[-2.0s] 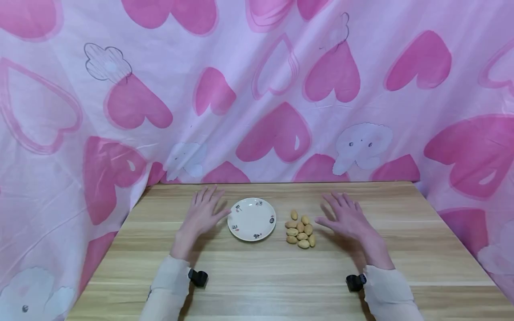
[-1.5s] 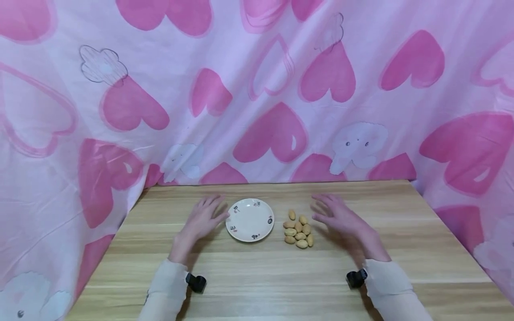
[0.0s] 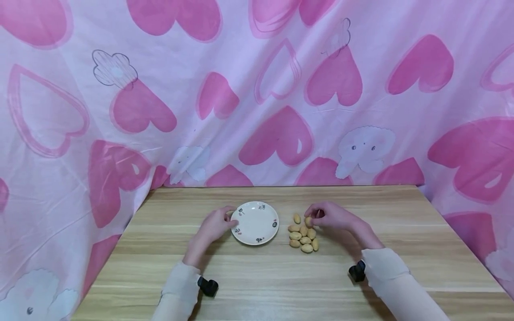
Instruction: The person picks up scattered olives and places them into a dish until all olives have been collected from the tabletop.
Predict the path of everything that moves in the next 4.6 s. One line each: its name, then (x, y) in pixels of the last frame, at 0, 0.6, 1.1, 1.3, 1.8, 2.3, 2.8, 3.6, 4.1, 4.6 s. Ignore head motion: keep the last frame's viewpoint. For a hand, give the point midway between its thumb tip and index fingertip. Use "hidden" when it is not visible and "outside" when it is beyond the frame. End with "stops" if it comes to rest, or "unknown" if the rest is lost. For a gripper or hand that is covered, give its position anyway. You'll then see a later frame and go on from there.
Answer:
yellow-tan olive: (308, 221) (298, 217) (286, 212) (281, 211) (269, 211) (258, 210) stops
right hand: (309, 222) (300, 217) (287, 213) (282, 212) (267, 211) (258, 212) (257, 213) (271, 210) (282, 212) (292, 213)

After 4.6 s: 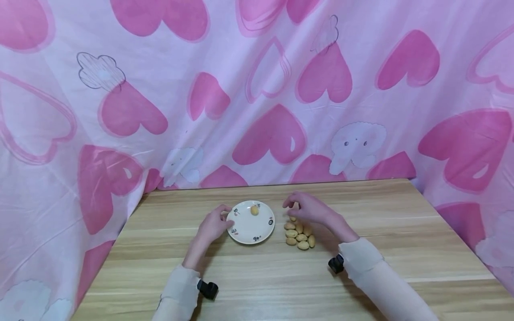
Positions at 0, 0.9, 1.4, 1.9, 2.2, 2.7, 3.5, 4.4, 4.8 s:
yellow-tan olive: (293, 218) (292, 216) (290, 213) (283, 210) (276, 209) (267, 208) (259, 210) stops
right hand: (287, 211) (292, 218) (290, 216) (284, 212) (277, 211) (265, 210) (258, 213) (271, 211) (280, 214)

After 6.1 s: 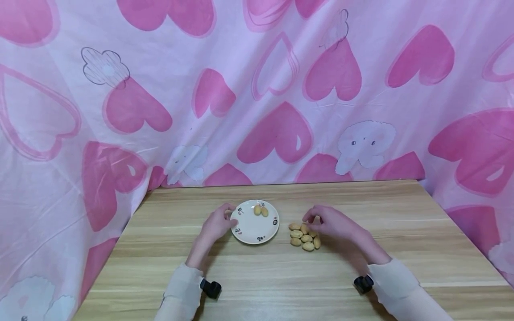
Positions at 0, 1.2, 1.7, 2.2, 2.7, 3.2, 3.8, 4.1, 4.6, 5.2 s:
yellow-tan olive: (312, 233) (313, 230) (310, 228) (303, 222) (293, 219) (282, 215) (271, 213) stops
right hand: (307, 227) (313, 232) (310, 229) (303, 224) (293, 220) (282, 217) (270, 215) (268, 216) (268, 216) (282, 214)

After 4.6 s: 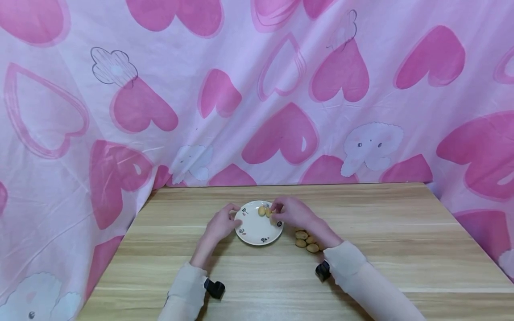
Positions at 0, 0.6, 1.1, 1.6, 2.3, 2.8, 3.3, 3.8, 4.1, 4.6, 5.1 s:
yellow-tan olive: (309, 231) (309, 231) (309, 231) (309, 231) (309, 230) (308, 229) (307, 226) (302, 222) (295, 219) (283, 221) (273, 225)
right hand: (272, 216) (287, 215) (298, 220) (309, 224) (310, 230) (309, 231) (308, 228) (304, 222) (297, 220) (284, 222) (274, 227)

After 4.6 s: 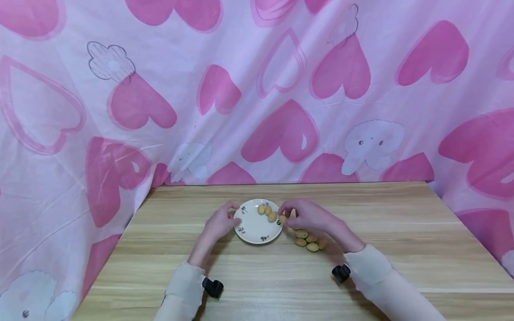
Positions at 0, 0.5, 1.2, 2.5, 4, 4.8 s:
yellow-tan olive: (283, 219) (273, 224) stops
yellow-tan olive: hidden hidden hidden (298, 226) (288, 220) (273, 223)
right hand: (283, 220) (273, 225) (276, 223) (297, 226) (288, 221) (273, 224)

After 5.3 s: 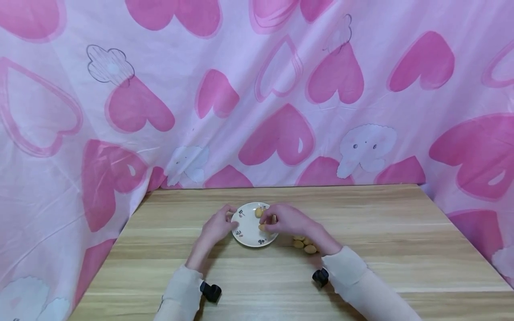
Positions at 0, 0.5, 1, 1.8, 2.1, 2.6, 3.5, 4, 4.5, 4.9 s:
yellow-tan olive: (298, 236) (298, 236) (298, 236) (298, 236) (298, 236) (298, 236) (297, 235) (292, 231) (280, 224) (270, 218)
right hand: (263, 228) (256, 233) (257, 235) (274, 230) (281, 230) (292, 231) (298, 237) (292, 231) (282, 226) (271, 219)

